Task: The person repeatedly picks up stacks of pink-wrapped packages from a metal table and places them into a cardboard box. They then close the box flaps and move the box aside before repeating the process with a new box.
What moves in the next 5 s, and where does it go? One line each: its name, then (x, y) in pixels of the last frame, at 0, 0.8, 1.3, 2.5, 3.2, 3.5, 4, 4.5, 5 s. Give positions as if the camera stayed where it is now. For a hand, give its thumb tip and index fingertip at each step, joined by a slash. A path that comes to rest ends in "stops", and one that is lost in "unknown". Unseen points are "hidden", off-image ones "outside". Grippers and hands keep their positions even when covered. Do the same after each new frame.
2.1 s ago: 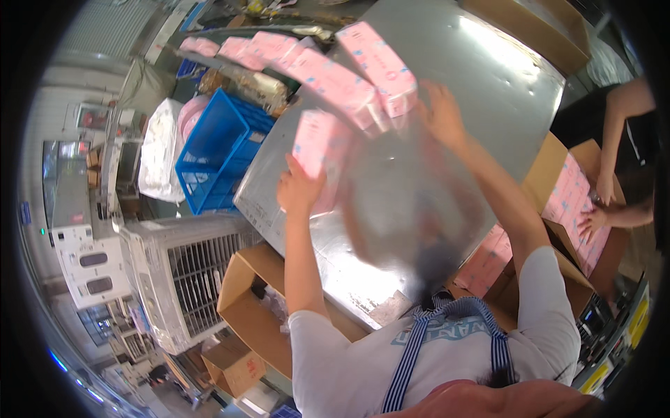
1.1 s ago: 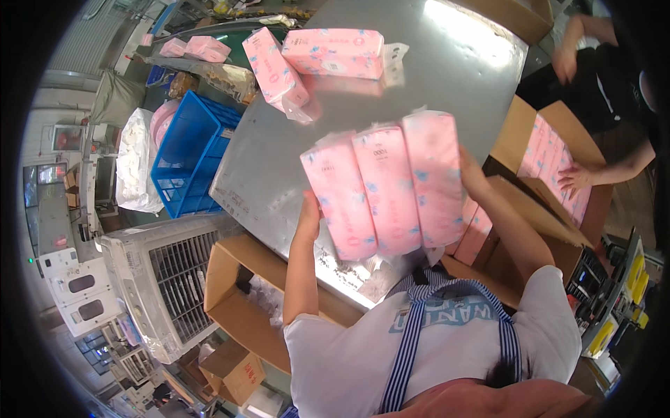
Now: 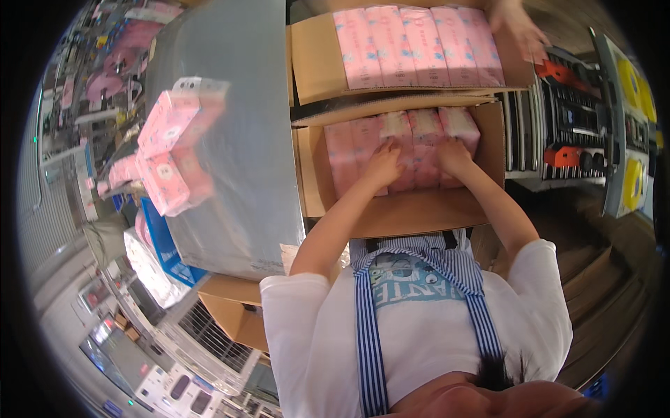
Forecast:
pink tissue pack: (163, 183) (163, 183) (163, 183) (163, 183) (163, 183) (163, 183) (163, 183) (204, 203) (219, 194)
pink tissue pack: (170, 120) (170, 120) (170, 120) (170, 120) (170, 120) (170, 120) (170, 120) (195, 102) (223, 155)
small clear plastic packet: hidden hidden (287, 297) (349, 195) (355, 173) (354, 169) hidden hidden hidden
left hand: (401, 161)/(399, 146) (276, 300)/(274, 301) (287, 296)/(287, 295) (332, 194)/(335, 189) (346, 170)/(340, 166) (356, 176)/(348, 161) (247, 199)/(232, 188) (227, 215)/(201, 211) (240, 192)/(235, 187)
right hand: (440, 153)/(445, 144) (432, 137)/(429, 131) (385, 155)/(380, 149) (382, 175)/(374, 160) (374, 171)/(370, 167) (360, 159)/(363, 154) (383, 194)/(384, 191) (202, 107)/(183, 105) (209, 159)/(209, 134)

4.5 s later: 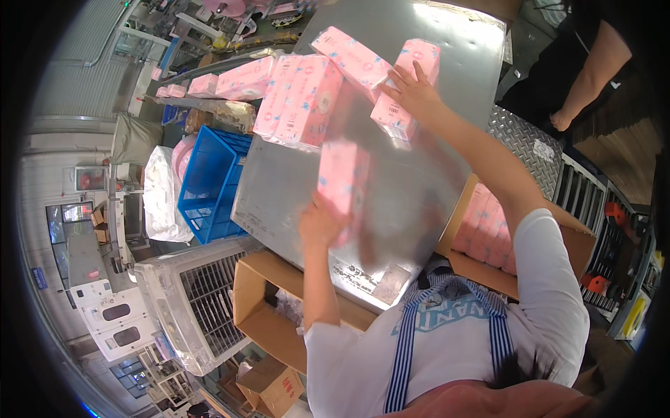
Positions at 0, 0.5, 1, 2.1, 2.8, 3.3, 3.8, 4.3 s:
pink tissue pack: (338, 188) (377, 189) (471, 198) (469, 216) stops
pink tissue pack: (406, 88) (403, 154) (522, 194) (493, 229) stops
pink tissue pack: (273, 96) (273, 96) (273, 96) (288, 73) (355, 157) (385, 208) (524, 248) (521, 247)
pink tissue pack: (292, 98) (292, 98) (292, 98) (292, 98) (400, 155) (436, 209) (541, 262) (523, 250)
pink tissue pack: (313, 101) (313, 101) (313, 101) (313, 101) (434, 150) (489, 213) (565, 272) (544, 264)
left hand: (348, 213)/(314, 192) (385, 199)/(370, 191) (463, 249)/(453, 214) (286, 78)/(274, 80) (344, 144)/(355, 146) (376, 206)/(388, 196) (497, 230)/(496, 228) (507, 210)/(501, 200)
right hand: (400, 97)/(386, 79) (387, 150)/(388, 124) (517, 241)/(524, 209) (505, 222)/(507, 207) (460, 122)/(438, 130) (511, 214)/(503, 200) (569, 270)/(562, 264) (543, 232)/(548, 221)

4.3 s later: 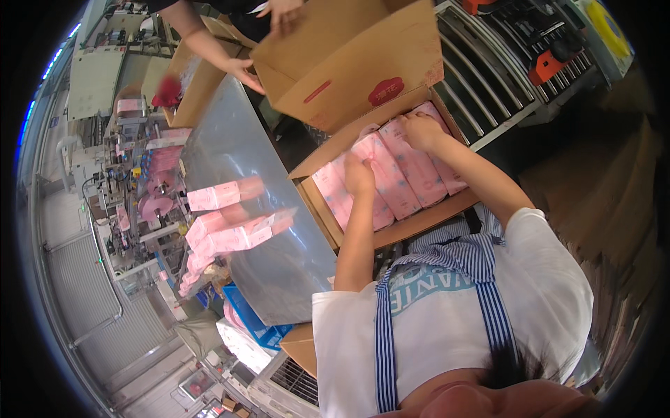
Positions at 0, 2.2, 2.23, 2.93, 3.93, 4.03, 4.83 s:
brown cardboard box: (389, 172) (506, 6) (508, 1) outside (603, 26) (603, 26) hidden
left hand: (370, 156)/(359, 155) (431, 80)/(406, 79) (431, 73)/(404, 72) (484, 38)/(463, 29) (400, 191)/(398, 192) (409, 175)/(410, 176) (481, 178)/(481, 170)
right hand: (413, 129)/(406, 118) (497, 7)/outside (498, 4)/outside (513, 61)/(514, 43) (646, 205)/(652, 204) unknown

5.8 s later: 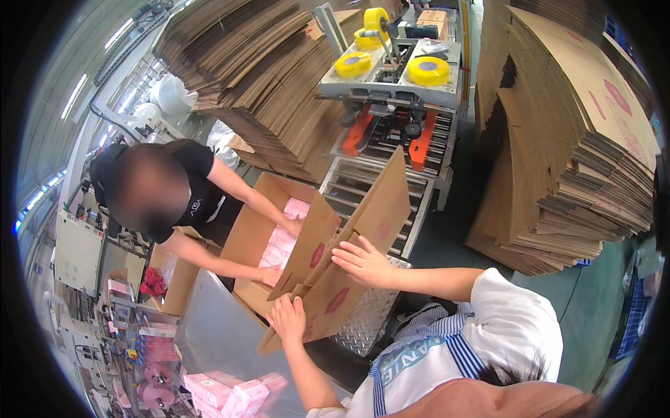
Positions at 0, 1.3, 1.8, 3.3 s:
brown cardboard box: (351, 256) (336, 278) (339, 293) (334, 296)
left hand: (295, 297)/(287, 299) (345, 318)/(332, 310) (315, 332)/(292, 331) (284, 346)/(296, 342)
right hand: (351, 276)/(335, 257) (339, 266)/(333, 256) (365, 212)/(368, 216) (353, 270)/(343, 258)

